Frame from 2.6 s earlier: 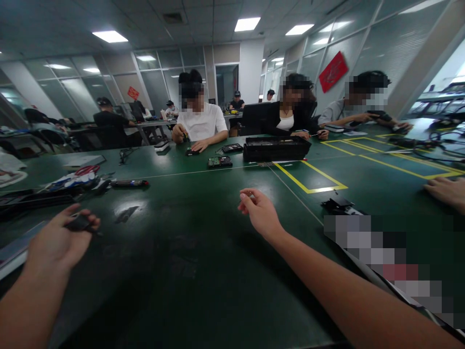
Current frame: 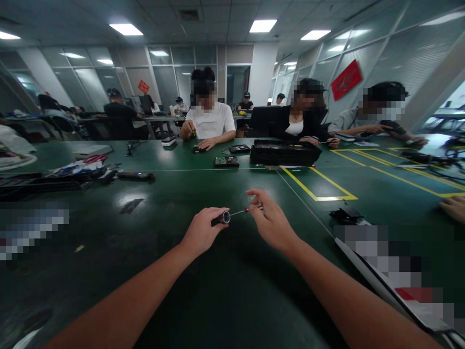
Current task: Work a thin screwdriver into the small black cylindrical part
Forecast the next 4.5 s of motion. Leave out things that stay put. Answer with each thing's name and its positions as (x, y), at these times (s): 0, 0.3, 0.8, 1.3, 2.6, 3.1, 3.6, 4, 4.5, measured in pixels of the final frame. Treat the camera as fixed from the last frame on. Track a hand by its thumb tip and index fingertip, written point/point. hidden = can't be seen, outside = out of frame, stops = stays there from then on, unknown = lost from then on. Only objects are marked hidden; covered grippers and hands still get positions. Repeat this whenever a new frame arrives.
right hand: (250, 204)/(245, 194) (251, 200)/(244, 200) (251, 201)/(248, 196) (262, 190)/(258, 198) (257, 189)/(262, 214) (251, 192)/(264, 217) (249, 196)/(255, 215) (247, 197)/(252, 212) (251, 202)/(247, 202)

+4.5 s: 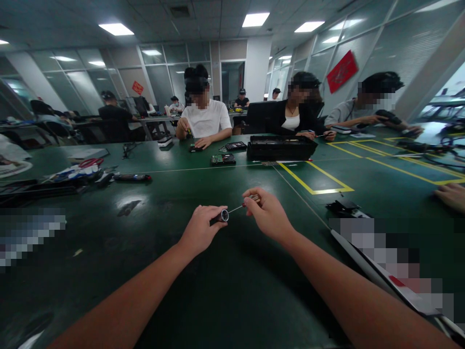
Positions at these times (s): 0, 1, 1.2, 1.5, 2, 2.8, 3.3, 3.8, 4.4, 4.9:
thin screwdriver with red handle: (244, 205) (244, 202) (243, 200) (251, 201) (245, 200) (245, 204) (245, 203) (249, 191) stops
small black cylindrical part: (220, 217) (221, 216) (221, 216) (222, 216) (221, 217) (221, 218) (221, 219) (218, 209) (224, 209) (228, 210)
small round metal end cap: hidden hidden hidden hidden hidden (228, 217) (232, 218) (252, 221) (254, 221) hidden
left hand: (224, 222)/(228, 208) (225, 221)/(228, 207) (226, 222)/(229, 207) (225, 221)/(229, 206) (224, 222)/(228, 208) (225, 222)/(229, 207) (225, 223)/(229, 209) (222, 212)/(223, 200) (253, 225)/(252, 221) (234, 215)/(235, 211)
right hand: (246, 198)/(242, 199) (252, 194)/(246, 190) (248, 191)/(246, 192) (263, 184)/(257, 192) (253, 189)/(248, 193) (251, 194)/(247, 198) (252, 193)/(248, 197) (251, 191)/(250, 186) (256, 189)/(252, 184) (255, 190)/(251, 185)

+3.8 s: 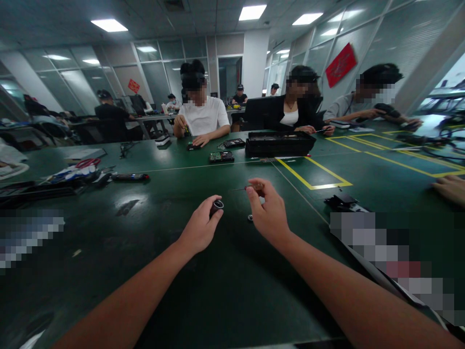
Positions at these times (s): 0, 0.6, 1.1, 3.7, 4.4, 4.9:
thin screwdriver with red handle: (247, 188) (252, 185) (249, 186) (239, 194) stops
small black cylindrical part: (217, 207) (222, 207) (227, 207) hidden hidden hidden
left hand: (220, 210)/(222, 198) (252, 221)/(251, 218) (233, 212)/(233, 208) unknown
right hand: (249, 188)/(248, 183) (254, 186)/(250, 181) (253, 186)/(249, 181) (243, 192)/(239, 190) stops

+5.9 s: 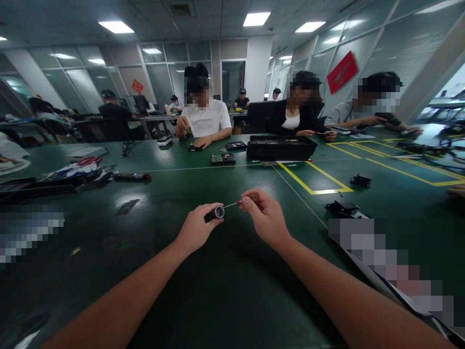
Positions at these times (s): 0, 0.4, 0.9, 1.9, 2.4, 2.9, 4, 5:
right hand: (243, 198)/(240, 198) (244, 196)/(242, 198) (238, 198)/(250, 218) (240, 203)/(235, 196) (242, 197)/(237, 198) (241, 198)/(235, 204) (254, 189)/(251, 197) (247, 193)/(244, 199)

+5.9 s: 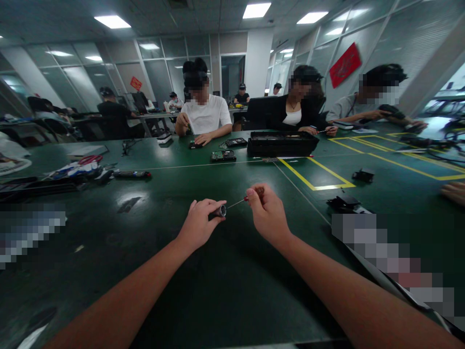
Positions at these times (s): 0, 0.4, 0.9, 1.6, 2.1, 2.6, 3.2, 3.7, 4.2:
thin screwdriver with red handle: (244, 200) (241, 201) (244, 201) (241, 205) (240, 203) (243, 195) (251, 189) (251, 196) (256, 189)
small black cylindrical part: (218, 211) (218, 211) (219, 211) (216, 212) (216, 212) (217, 204) (214, 202) (226, 210) (229, 214)
small round metal end cap: hidden hidden hidden hidden hidden (221, 204) (233, 214) (234, 214) hidden
left hand: (221, 217)/(226, 203) (222, 216)/(226, 202) (224, 216)/(227, 201) (220, 217)/(225, 203) (220, 217)/(225, 203) (219, 209)/(224, 195) (219, 206)/(219, 193) (235, 215)/(234, 211) (233, 218)/(230, 216)
right hand: (249, 190)/(247, 195) (243, 191)/(243, 196) (246, 186)/(254, 204) (244, 194)/(237, 193) (244, 195)/(238, 188) (250, 186)/(249, 192) (255, 183)/(252, 185) (251, 185)/(248, 191) (250, 187)/(247, 194)

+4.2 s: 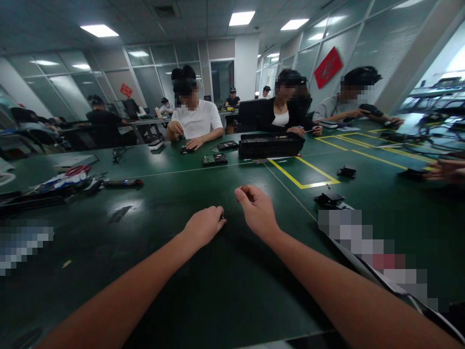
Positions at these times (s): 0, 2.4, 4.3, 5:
thin screwdriver with red handle: (244, 191) (236, 203) (240, 191) (234, 196)
small black cylindrical part: hidden hidden (38, 240) (206, 212)
right hand: (237, 190)/(236, 197) (236, 191)/(236, 200) (234, 192)/(233, 195) (228, 197)/(229, 202)

